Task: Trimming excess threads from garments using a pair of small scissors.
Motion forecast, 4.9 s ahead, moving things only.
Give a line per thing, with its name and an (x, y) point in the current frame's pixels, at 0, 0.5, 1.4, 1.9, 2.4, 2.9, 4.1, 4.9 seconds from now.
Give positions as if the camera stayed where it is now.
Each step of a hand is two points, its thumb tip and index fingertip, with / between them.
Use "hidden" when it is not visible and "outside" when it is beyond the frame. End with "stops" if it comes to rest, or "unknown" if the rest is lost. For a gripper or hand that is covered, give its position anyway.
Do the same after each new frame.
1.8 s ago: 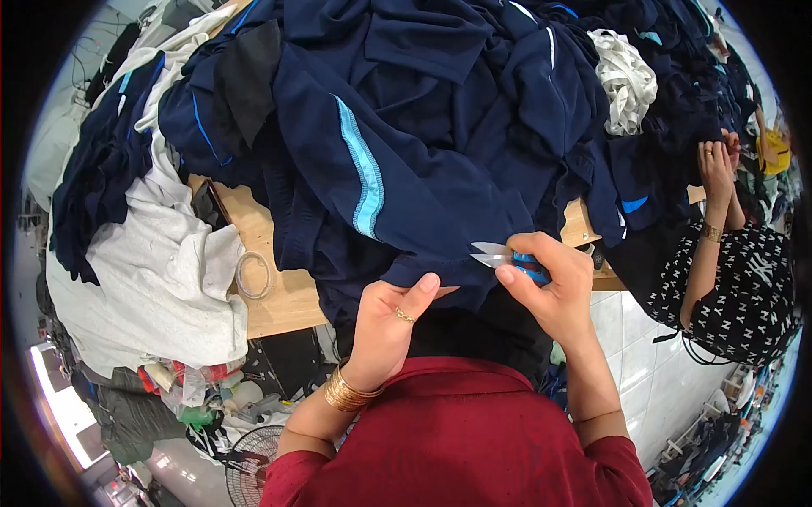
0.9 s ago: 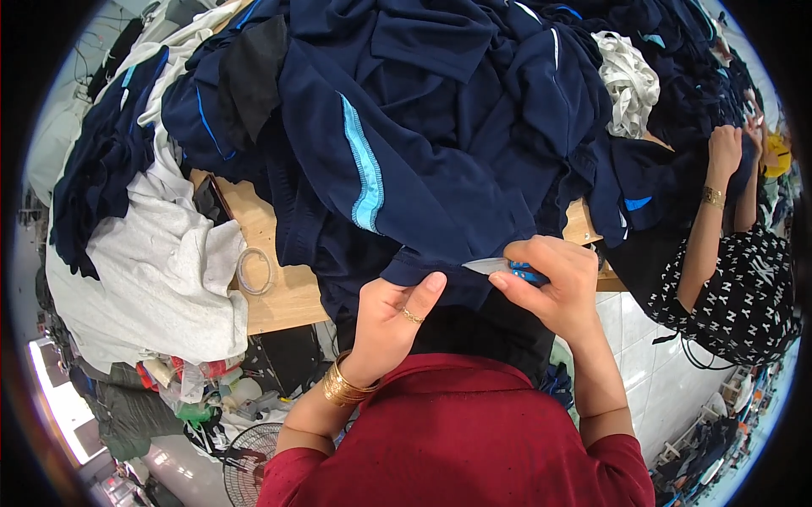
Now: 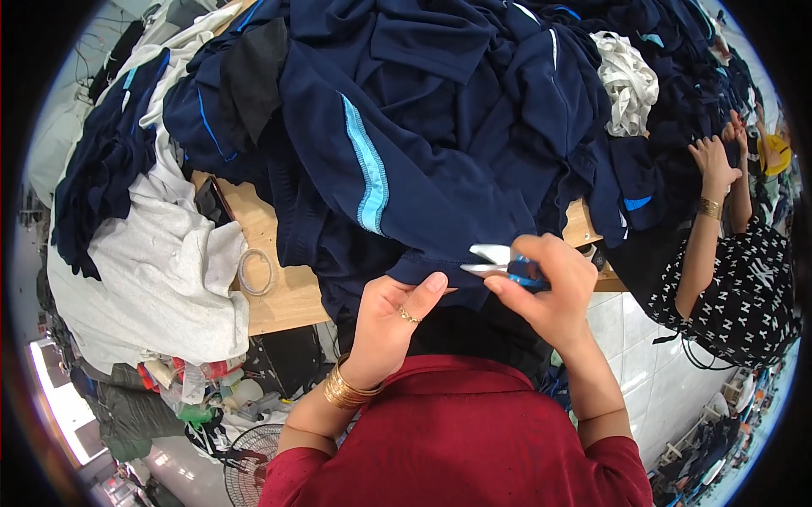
small blue-handled thread snips: (507, 265) (507, 223) (531, 168) (526, 184) (555, 256) (526, 254) (510, 263) (596, 148)
left hand: (439, 275)/(457, 261) (457, 252)/(448, 191) (345, 229)/(364, 222) (408, 233)/(424, 189) (451, 243)/(443, 253) (458, 249)/(450, 250) (455, 246)/(444, 256) (318, 107)/(343, 108)
right hand: (484, 281)/(512, 256) (476, 236)/(482, 245) (494, 186)/(502, 206) (488, 201)/(493, 220) (497, 249)/(500, 228) (492, 255)/(495, 234) (494, 278)/(523, 248) (550, 146)/(549, 132)

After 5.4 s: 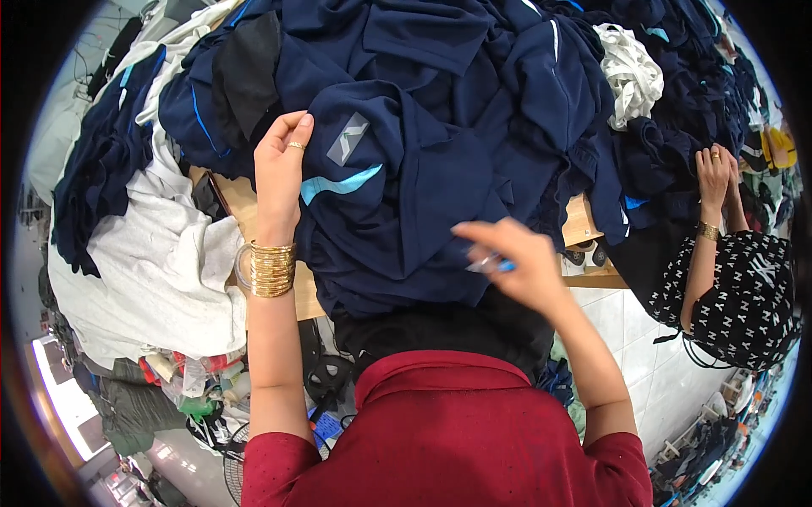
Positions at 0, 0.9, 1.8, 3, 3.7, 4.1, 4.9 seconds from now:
small blue-handled thread snips: (492, 265) (533, 267) (565, 207) (580, 198) (558, 196) (531, 196) (552, 180)
navy track pants with light blue stripes: (403, 196) (422, 174) (411, 172) (417, 177) (423, 171) (414, 176) (426, 167)
left hand: (307, 117)/(314, 115) (425, 287)/(429, 272) (379, 243)/(375, 175) (319, 200)/(295, 162) (441, 256)/(442, 240) (411, 287)/(422, 267) (316, 255)/(328, 235)
right hand: (481, 254)/(464, 230) (510, 261)/(523, 259) (521, 207)/(522, 193) (541, 199)/(542, 182) (522, 201)/(530, 152) (498, 233)/(503, 225) (522, 198)/(525, 205)

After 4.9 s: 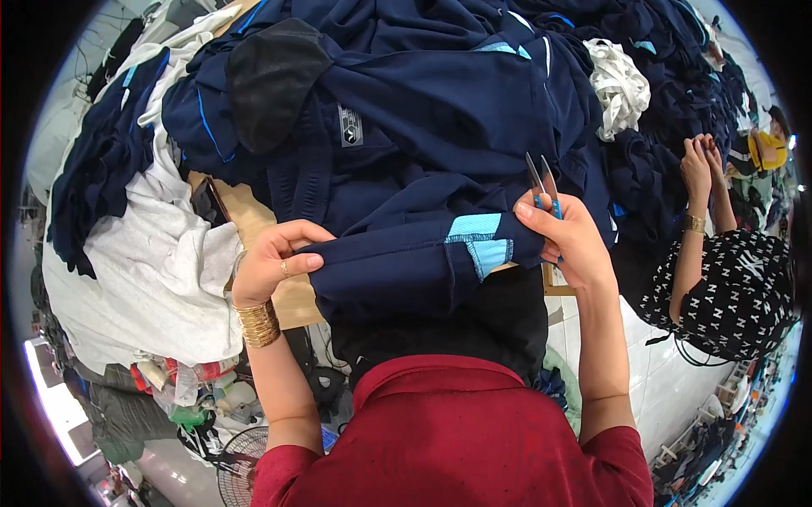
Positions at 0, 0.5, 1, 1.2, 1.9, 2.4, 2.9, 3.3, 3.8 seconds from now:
small blue-handled thread snips: (544, 189) (564, 198) (560, 208) (549, 207) (562, 191) (558, 148) (550, 106) (546, 136) (475, 244)
navy track pants with light blue stripes: (425, 177) (405, 174) (404, 181) (398, 190) (394, 182) (434, 187) (433, 210) (437, 210) (437, 203)
left hand: (320, 261)/(331, 242) (292, 239)/(291, 232) (297, 230)/(289, 220) (236, 196)/(245, 184) (236, 212)/(227, 155) (178, 172)/(170, 135) (296, 163)/(275, 149) (406, 131)/(416, 105) (428, 135)/(420, 135)
right hand: (516, 206)/(519, 213) (544, 193)/(553, 164) (541, 203)/(547, 194) (530, 212)/(525, 184) (547, 183)/(549, 181) (649, 69)/(648, 64) (532, 109)/(548, 100) (535, 129)/(530, 114) (462, 241)/(459, 214)

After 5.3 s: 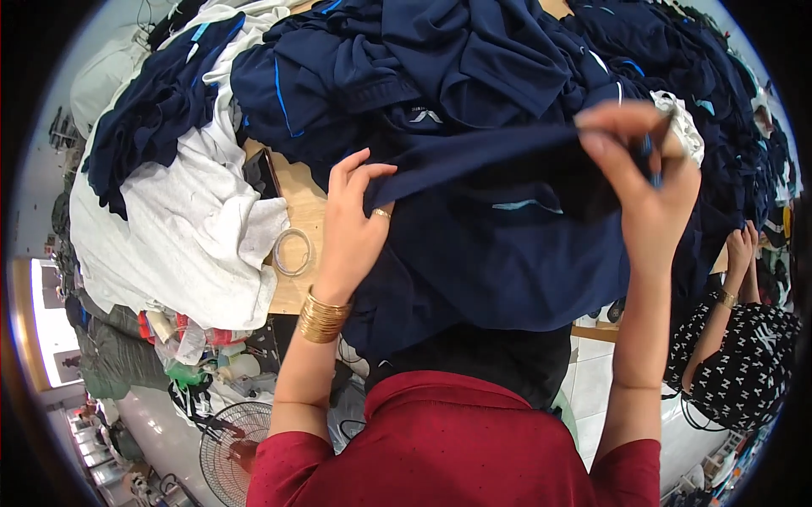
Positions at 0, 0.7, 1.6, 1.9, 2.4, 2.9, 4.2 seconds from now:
small blue-handled thread snips: (655, 155) (520, 219) (485, 267) (499, 249) (514, 218) (507, 225) (512, 249)
navy track pants with light blue stripes: (476, 228) (486, 232) (487, 228) (489, 228) (487, 231) (487, 233) (499, 231)
left hand: (383, 196)/(387, 169) (376, 196)/(401, 191) (372, 201)/(412, 183) (384, 203)/(420, 186) (398, 207)/(430, 188) (409, 214)/(443, 198) (469, 241)/(471, 218)
right hand: (590, 133)/(592, 120) (482, 217)/(486, 192) (480, 258)/(476, 244) (456, 235)/(466, 210) (475, 227)/(478, 230) (475, 217)/(479, 212) (492, 239)/(500, 231)

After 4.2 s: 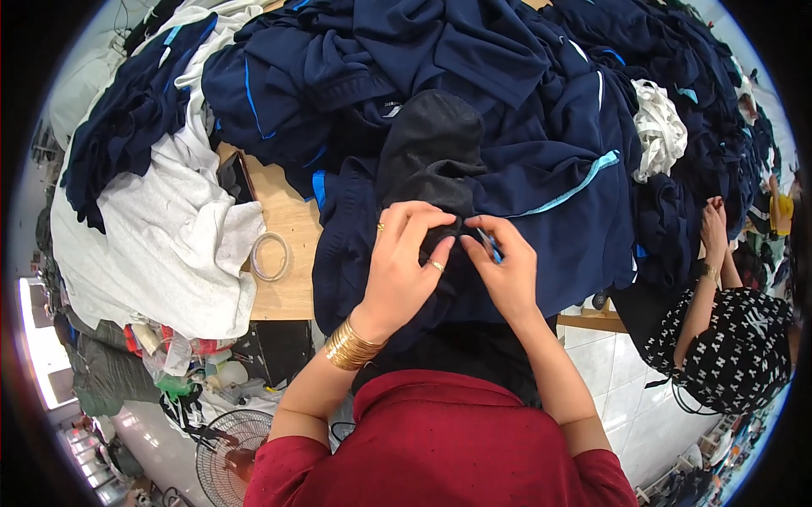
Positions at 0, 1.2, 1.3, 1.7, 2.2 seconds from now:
small blue-handled thread snips: (490, 246) (477, 234) (482, 233) (464, 239) (459, 240)
left hand: (444, 240)/(445, 217) (433, 229)/(430, 227) stops
right hand: (468, 237)/(477, 228) (452, 239)/(460, 236) (464, 238)/(476, 223) (460, 248)/(478, 237) (454, 249)/(472, 235)

